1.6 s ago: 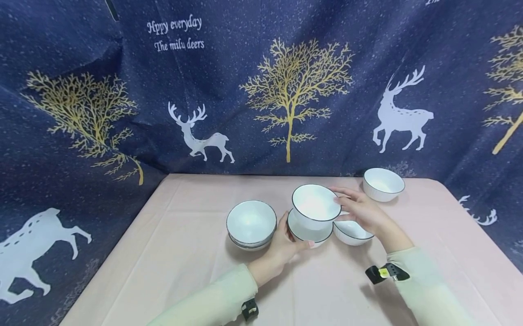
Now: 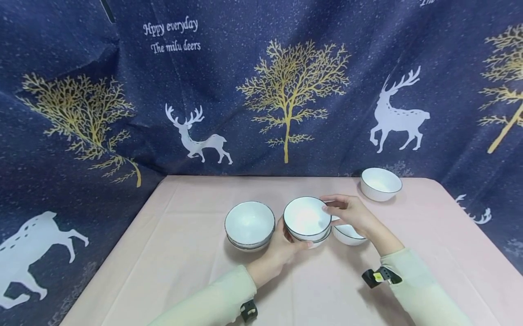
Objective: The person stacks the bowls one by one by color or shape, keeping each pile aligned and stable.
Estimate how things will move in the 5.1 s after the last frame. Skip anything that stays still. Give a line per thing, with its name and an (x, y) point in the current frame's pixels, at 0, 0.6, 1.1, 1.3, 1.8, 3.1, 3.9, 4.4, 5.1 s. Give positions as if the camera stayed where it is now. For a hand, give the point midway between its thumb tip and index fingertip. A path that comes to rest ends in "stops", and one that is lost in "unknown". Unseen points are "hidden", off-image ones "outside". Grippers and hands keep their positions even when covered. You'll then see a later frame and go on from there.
white bowl with dark rim: (349, 235) (349, 235) (349, 235) (349, 235) (349, 235) (349, 235) (351, 223) (350, 221) (350, 211)
right hand: (322, 204) (322, 207) (325, 207) (335, 203) (367, 197) (371, 217) (370, 217) (369, 215) (373, 205)

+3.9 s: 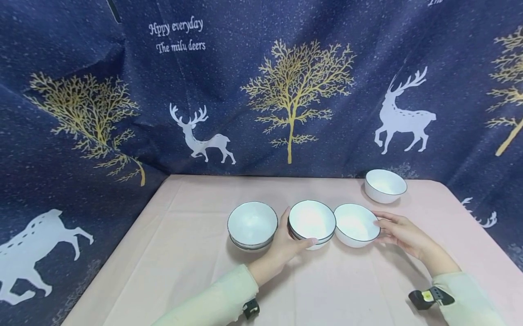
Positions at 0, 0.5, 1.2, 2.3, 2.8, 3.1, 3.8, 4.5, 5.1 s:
white bowl with dark rim: (357, 225) (356, 223) (357, 212) (353, 198) (345, 195) (339, 195) (320, 200) (313, 208) (311, 213)
right hand: (374, 219) (373, 217) (378, 207) (372, 192) (364, 186) (357, 185) (337, 189) (329, 195) (326, 198)

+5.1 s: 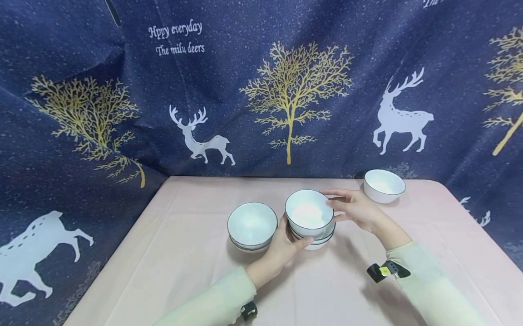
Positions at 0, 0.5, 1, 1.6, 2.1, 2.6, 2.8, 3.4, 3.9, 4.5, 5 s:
right hand: (325, 198) (324, 199) (325, 200) (324, 200) (326, 202) (328, 205) (330, 205) (343, 196) (364, 185) (389, 174) (401, 173)

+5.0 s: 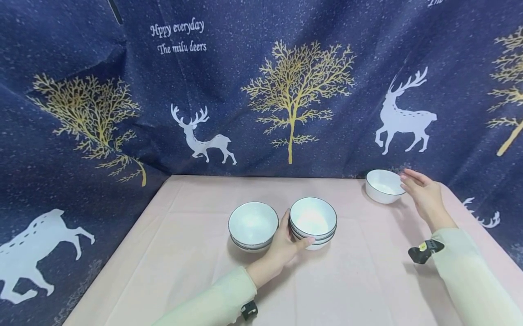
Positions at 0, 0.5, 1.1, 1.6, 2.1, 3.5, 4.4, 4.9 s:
white bowl with dark rim: (385, 186) (385, 186) (385, 186) (386, 186) hidden (381, 184) (367, 179) (359, 177)
right hand: (403, 173) (411, 179) (403, 188) (402, 189) unknown

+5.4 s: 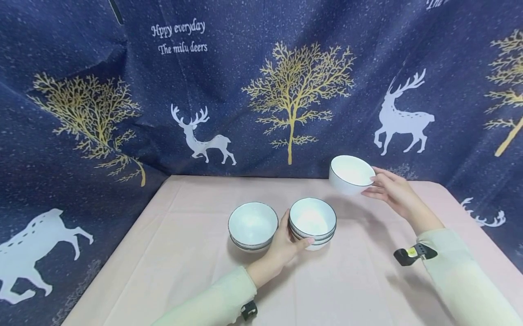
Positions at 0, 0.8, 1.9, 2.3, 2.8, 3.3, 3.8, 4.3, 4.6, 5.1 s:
white bowl with dark rim: (352, 175) (338, 174) (322, 184) (317, 190) (313, 200) (311, 206) (311, 208) stops
right hand: (372, 172) (359, 169) (338, 173) (333, 177) (329, 184) (326, 189) (325, 191) (326, 193) stops

